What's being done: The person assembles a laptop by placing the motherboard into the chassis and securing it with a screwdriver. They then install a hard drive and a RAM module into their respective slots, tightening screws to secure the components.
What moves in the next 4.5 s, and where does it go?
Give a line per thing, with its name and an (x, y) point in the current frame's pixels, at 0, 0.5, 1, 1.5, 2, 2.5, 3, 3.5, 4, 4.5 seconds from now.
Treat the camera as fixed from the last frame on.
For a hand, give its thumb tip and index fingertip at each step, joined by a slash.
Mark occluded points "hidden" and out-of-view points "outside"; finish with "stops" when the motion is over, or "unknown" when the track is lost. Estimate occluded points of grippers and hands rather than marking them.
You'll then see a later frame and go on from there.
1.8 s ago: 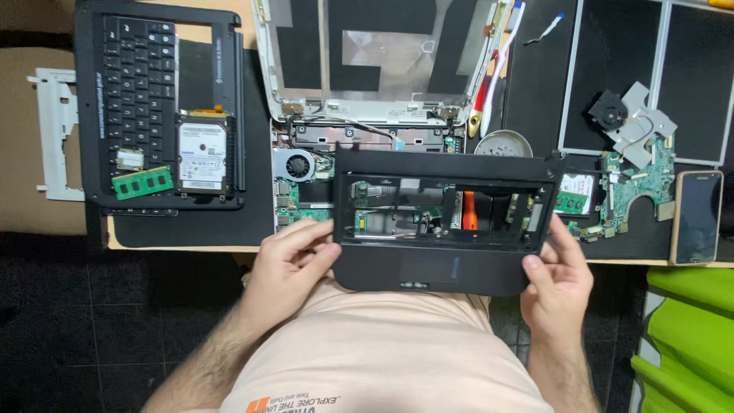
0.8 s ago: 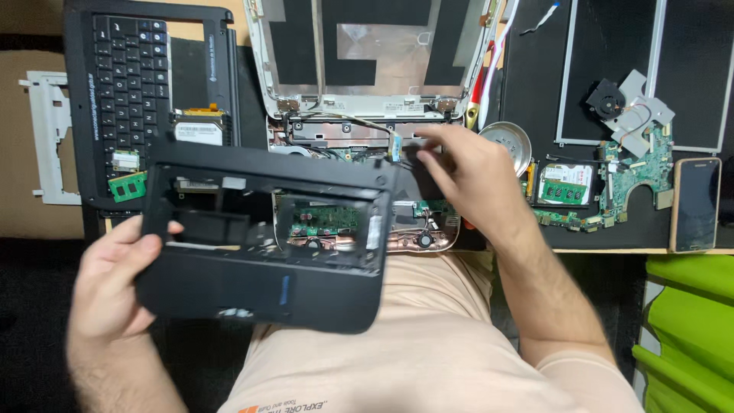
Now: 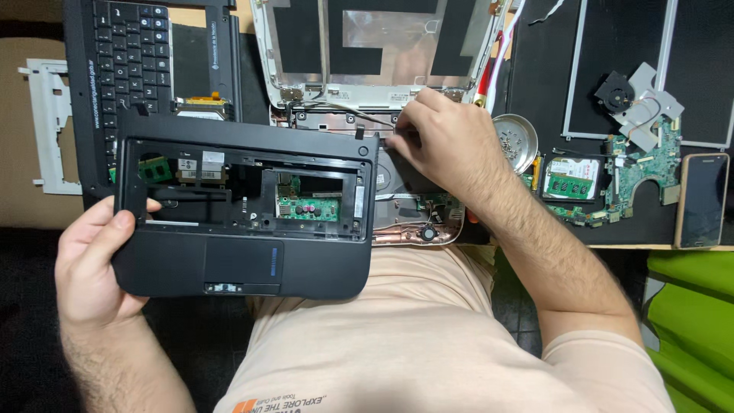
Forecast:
black laptop palmrest cover: (245, 209) (288, 216) (357, 200) (368, 194) (370, 196) (372, 187) stops
display cable with blue-tagged connector: (397, 131) (398, 108) (375, 144) (399, 149) stops
left hand: (127, 214)/(148, 203) (185, 215)/(201, 203) (260, 204)/(274, 189) (274, 198)/(292, 190) (273, 199)/(290, 189) (280, 193)/(295, 183) (276, 215)/(260, 176) (271, 215)/(265, 176) (271, 216)/(266, 179) (277, 218)/(270, 180)
right hand: (386, 141)/(410, 131) (396, 105)/(402, 100) (390, 148)/(370, 121) (453, 176)/(443, 150) (450, 237)/(463, 190) (446, 261)/(467, 186) (440, 250)/(461, 202) (432, 242)/(457, 206) (435, 247)/(460, 209) (438, 246)/(458, 209)

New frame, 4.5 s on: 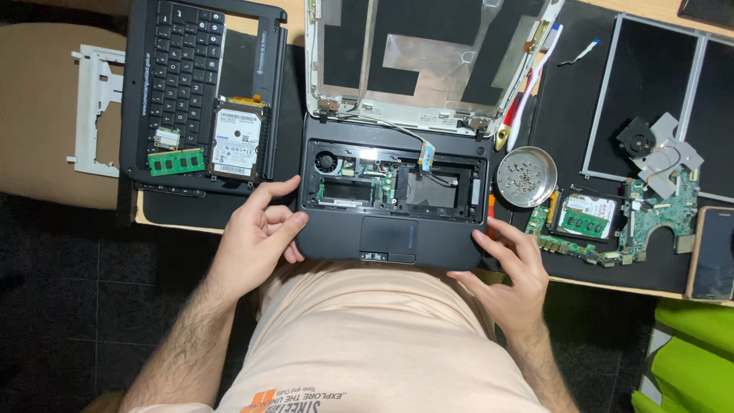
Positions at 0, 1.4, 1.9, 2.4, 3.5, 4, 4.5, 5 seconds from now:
black laptop palmrest cover: (393, 197) (396, 197) (395, 196) (392, 207) (386, 213) (385, 217) (386, 220) (389, 202)
open white laptop chassis: (400, 125) (400, 125) (400, 125) (401, 138) (396, 145) (393, 149) (393, 151) (399, 128)
orange-handled screwdriver: (491, 206) (516, 181) (523, 180) stops
left hand: (299, 218)/(297, 181) (322, 189)/(309, 156) (312, 159)/(299, 118) (307, 152)/(301, 115) (310, 156)/(301, 118) (299, 162)/(296, 127) (291, 199)/(301, 170) (294, 163)/(303, 137)
right hand: (451, 265)/(475, 231) (508, 208)/(503, 191) (494, 185)/(495, 166) (503, 162)/(499, 145) (487, 160)/(475, 141) (489, 178)/(487, 147) (493, 194)/(489, 166) (491, 178)/(485, 149)

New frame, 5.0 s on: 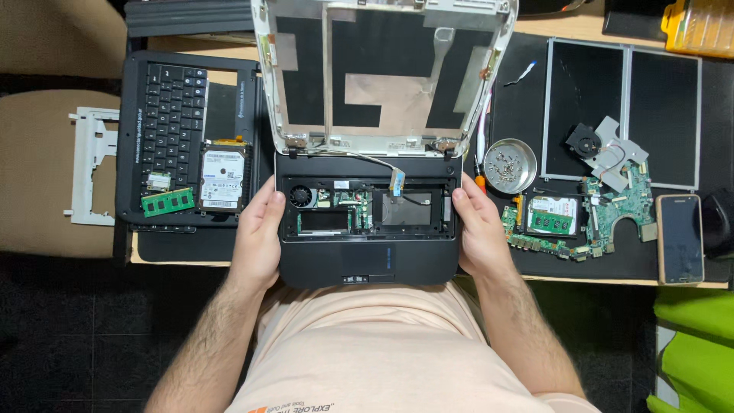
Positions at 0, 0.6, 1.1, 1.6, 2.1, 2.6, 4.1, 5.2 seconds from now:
left hand: (277, 193)/(283, 169) (294, 229)/(290, 186) (287, 221)/(288, 187) (314, 276)/(282, 195) (315, 264)/(278, 196) (310, 265)/(286, 223) (303, 253)/(279, 219) (339, 235)/(333, 190)
right hand: (458, 189)/(451, 164) (463, 218)/(462, 177) (459, 219)/(452, 181) (437, 262)/(438, 213) (425, 271)/(442, 204) (424, 269)/(444, 212) (430, 255)/(458, 206) (413, 252)/(409, 195)

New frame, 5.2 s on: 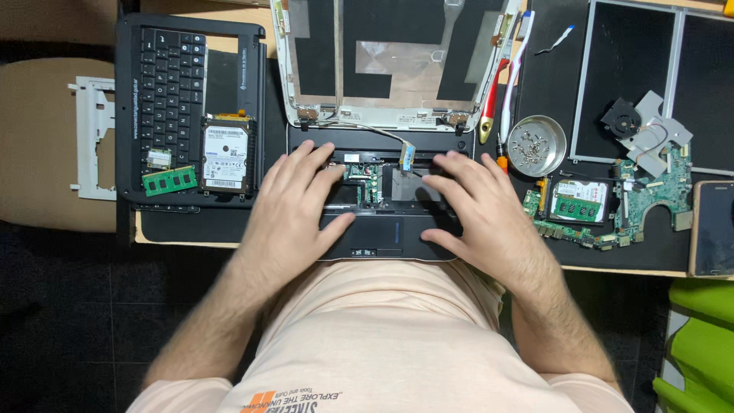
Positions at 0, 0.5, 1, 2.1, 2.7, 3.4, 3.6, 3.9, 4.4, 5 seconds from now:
orange-handled screwdriver: (502, 166) (502, 166) (502, 174) (495, 192) (431, 195) (412, 178) (412, 178) (410, 173) (408, 179) (420, 176)
left hand: (348, 217)/(342, 169) (370, 219)/(362, 197) (379, 217)/(370, 196) (379, 184)/(378, 180) (370, 178)/(372, 174) (370, 175)/(373, 172) (371, 177)/(373, 171) (370, 176)/(371, 172) (372, 179)/(372, 180) (379, 172)/(375, 173)
right hand: (425, 237)/(424, 177) (481, 204)/(485, 189) (489, 205)/(500, 179) (493, 205)/(501, 184) (441, 200)/(426, 191) (424, 185)/(410, 175) (423, 184)/(411, 175) (422, 178)/(409, 170) (418, 178)/(406, 175) (431, 176)/(418, 173)

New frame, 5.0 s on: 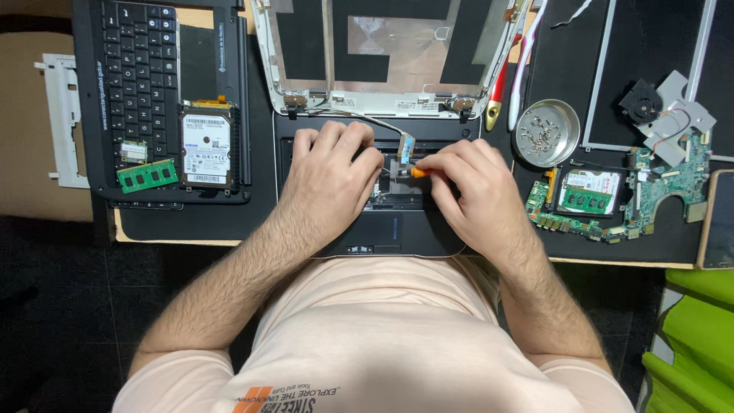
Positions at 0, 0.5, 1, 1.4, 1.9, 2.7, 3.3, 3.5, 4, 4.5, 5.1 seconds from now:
orange-handled screwdriver: (422, 172) (450, 185) (494, 192) (490, 181) (485, 185) stops
left hand: (377, 165)/(372, 167) (351, 175)/(350, 172) (390, 189)/(381, 188) (374, 200)/(347, 162) (387, 205)/(370, 173) (385, 215)/(365, 173) (386, 217)/(366, 175) (387, 217)/(367, 172) (384, 217)/(360, 174) (387, 216)/(366, 171) (383, 228)/(364, 190)
right hand: (433, 171)/(420, 168) (458, 183)/(445, 178) (501, 193)/(496, 186) (483, 193)/(480, 183) (480, 201)/(481, 192) (416, 215)/(412, 216) (415, 213)/(409, 215) (414, 212)/(410, 215) (415, 213)/(411, 215) (414, 213)/(410, 215) (483, 193)/(479, 189)

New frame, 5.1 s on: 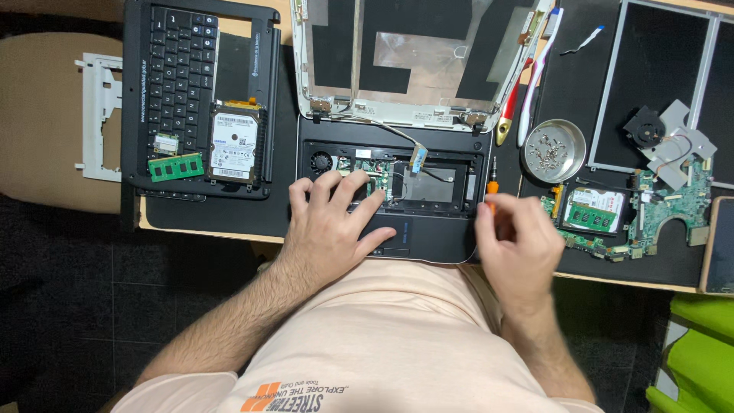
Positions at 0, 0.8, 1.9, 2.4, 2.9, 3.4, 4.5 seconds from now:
orange-handled screwdriver: (492, 194) (505, 205) (427, 175) (424, 181) (422, 184) (418, 188) (425, 192)
left hand: (394, 231)/(378, 194) (399, 227)/(388, 179) (380, 203)/(388, 198) (377, 203)/(375, 189) (375, 202)/(373, 186) (375, 202)/(375, 186) (371, 192)/(378, 170)
right hand: (491, 204)/(488, 199) (504, 219)/(510, 193) (408, 181)/(426, 156) (404, 180)/(412, 169) (402, 183)/(409, 174) (400, 189)/(407, 178) (405, 188)/(418, 181)

